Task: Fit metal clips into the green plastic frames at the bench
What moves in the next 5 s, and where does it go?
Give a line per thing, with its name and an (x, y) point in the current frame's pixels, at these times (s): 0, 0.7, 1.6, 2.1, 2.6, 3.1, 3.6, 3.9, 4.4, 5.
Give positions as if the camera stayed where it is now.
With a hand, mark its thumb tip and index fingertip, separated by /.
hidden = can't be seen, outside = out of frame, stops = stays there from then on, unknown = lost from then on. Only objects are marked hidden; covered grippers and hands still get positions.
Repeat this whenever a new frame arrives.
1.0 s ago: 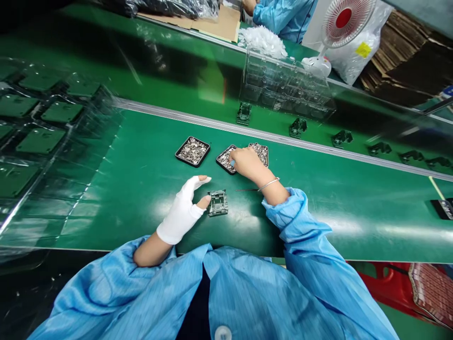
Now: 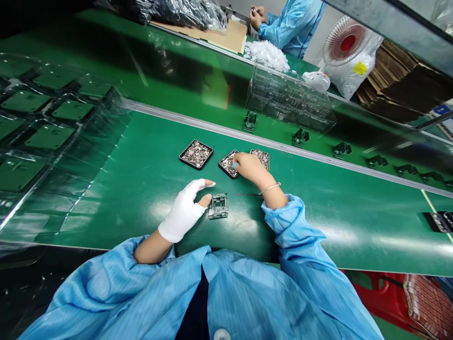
green plastic frame: (218, 206) (218, 206) (216, 207) (219, 209) (217, 220) (219, 205) (217, 205) (217, 203) (219, 202) (224, 201)
thin L-shaped metal tool: (247, 195) (247, 195) (247, 195) (247, 195) (247, 195) (241, 195) (231, 197) (233, 197) (265, 189) (265, 189)
small metal clip: hidden (234, 162) (223, 201) (223, 199) hidden hidden hidden hidden hidden hidden
left hand: (210, 194)/(212, 185) (206, 190)/(209, 183) (219, 211)/(218, 195) (221, 216)/(219, 195) (214, 205)/(212, 210) (214, 217)/(214, 195) (211, 216)/(211, 194) (212, 215)/(212, 194) (215, 214)/(214, 194) (221, 211)/(221, 192)
right hand: (239, 163)/(234, 165) (234, 164)/(233, 166) (230, 203)/(225, 206) (234, 204)/(224, 203) (225, 209)/(218, 209) (244, 194)/(238, 193) (240, 202)/(228, 201) (239, 204)/(230, 205) (235, 197)/(233, 197) (267, 167)/(260, 166)

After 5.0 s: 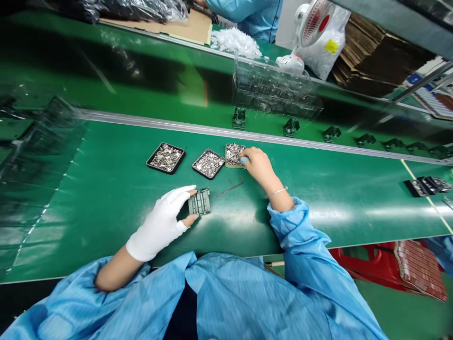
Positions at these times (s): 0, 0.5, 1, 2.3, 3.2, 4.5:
green plastic frame: (200, 202) (199, 203) (199, 203) (199, 203) (193, 103) (202, 110)
small metal clip: hidden (223, 164) (199, 189) hidden hidden hidden
left hand: (198, 213)/(197, 193) (182, 192)/(184, 189) (191, 194)/(193, 185) (181, 187)/(178, 175) (201, 108)/(185, 96) unknown
right hand: (245, 160)/(239, 160) (230, 166)/(225, 167) (205, 189)/(201, 192) (208, 189)/(204, 182) (220, 201)/(213, 183) (217, 204)/(210, 195)

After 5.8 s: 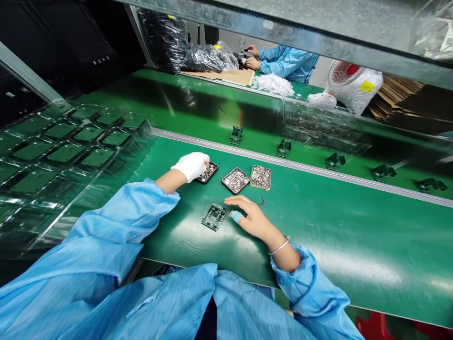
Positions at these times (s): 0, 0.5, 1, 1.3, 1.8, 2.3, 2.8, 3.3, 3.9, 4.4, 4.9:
green plastic frame: (214, 216) (214, 216) (214, 216) (214, 216) (209, 214) (210, 218) (212, 218) (218, 217) (219, 224) (212, 224) (208, 220)
small metal clip: hidden (225, 185) (226, 208) (217, 224) (226, 205) hidden hidden hidden hidden hidden hidden
left hand: (205, 168)/(205, 170) (230, 183)/(219, 191) (228, 201)/(222, 206) (219, 221)/(213, 227) (215, 217)/(215, 201) (216, 222)/(217, 208) (216, 223)/(220, 208) (219, 213)/(222, 205) (217, 216)/(220, 212) (212, 214)/(213, 213) (205, 204)/(207, 200)
right hand: (231, 213)/(223, 205) (237, 203)/(231, 194) (232, 212)/(228, 214) (217, 226)/(219, 227) (230, 206)/(231, 209) (225, 218)/(218, 219) (226, 216)/(220, 217) (230, 217)/(224, 215) (230, 221)/(218, 212) (222, 216)/(213, 211) (239, 180)/(235, 181)

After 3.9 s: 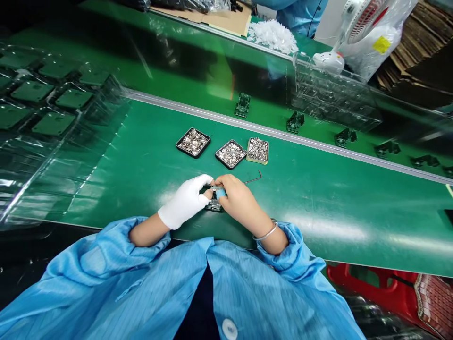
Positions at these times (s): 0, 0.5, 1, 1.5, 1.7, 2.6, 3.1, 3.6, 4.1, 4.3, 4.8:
green plastic frame: (214, 199) (207, 199) (202, 195) (202, 195) (202, 195) (209, 195) (212, 197) (208, 204) (210, 190) stops
thin L-shaped metal tool: (252, 179) (252, 179) (252, 179) (252, 179) (252, 179) (252, 179) (252, 179) (252, 179) (239, 183) (226, 186) (223, 187)
small metal clip: hidden hidden hidden (223, 160) (207, 175) (218, 191) (218, 187) hidden hidden hidden hidden
left hand: (212, 191)/(215, 187) (207, 189)/(208, 188) (198, 179)/(200, 176) (194, 170)/(198, 172) (209, 176)/(209, 184) (214, 200)/(214, 183) (215, 203)/(215, 185) (208, 191)/(207, 195) (206, 198)/(206, 177) (206, 201)/(206, 181) (206, 203)/(206, 183)
right hand: (227, 196)/(213, 188) (217, 191)/(207, 186) (234, 154)/(230, 155) (225, 156)/(221, 158) (209, 175)/(205, 177) (225, 192)/(220, 193) (227, 193)/(217, 189) (220, 196)/(212, 196) (243, 187)/(234, 185) (240, 189)/(231, 189) (233, 196)/(226, 196)

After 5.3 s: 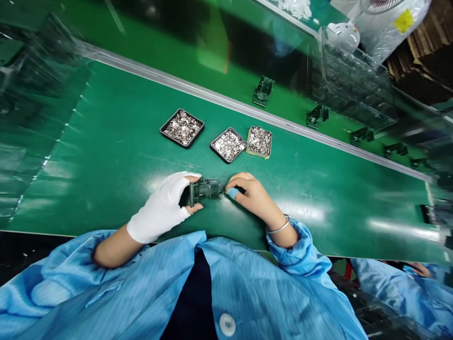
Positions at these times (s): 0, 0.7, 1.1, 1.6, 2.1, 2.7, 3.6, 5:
green plastic frame: (205, 191) (211, 190) (214, 194) (214, 194) (213, 189) (213, 187) (210, 179) (213, 70)
thin L-shaped metal tool: (226, 192) (257, 190) stops
left hand: (203, 201)/(199, 178) (205, 197)/(206, 169) (195, 186)/(196, 165) (214, 178)/(207, 181) (209, 180)/(215, 175) (210, 180)/(215, 177) (202, 189)/(198, 168) unknown
right hand: (230, 190)/(222, 191) (266, 148)/(256, 144) (261, 144)/(254, 144) (223, 181)/(217, 182) (223, 182)/(215, 180) (224, 185)/(217, 183) (213, 197)/(214, 172) (225, 201)/(214, 192)

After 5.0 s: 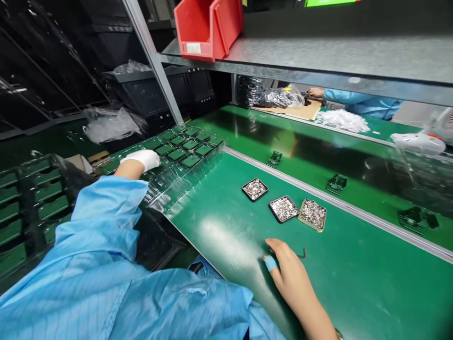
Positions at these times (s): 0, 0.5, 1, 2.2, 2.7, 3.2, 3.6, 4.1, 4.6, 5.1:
green plastic frame: hidden hidden (214, 175) (276, 242) (276, 242) (276, 242) (264, 239) (260, 239) (263, 242) (263, 245)
small metal clip: hidden hidden hidden hidden (273, 243) (263, 250) (271, 234) hidden hidden hidden
right hand: (270, 257)/(263, 244) (273, 249)/(267, 241) (266, 239)/(265, 220) (271, 245)/(272, 222) (277, 244)/(274, 244) (263, 252)/(265, 252) (275, 238)/(273, 242) (269, 243)/(266, 243) stops

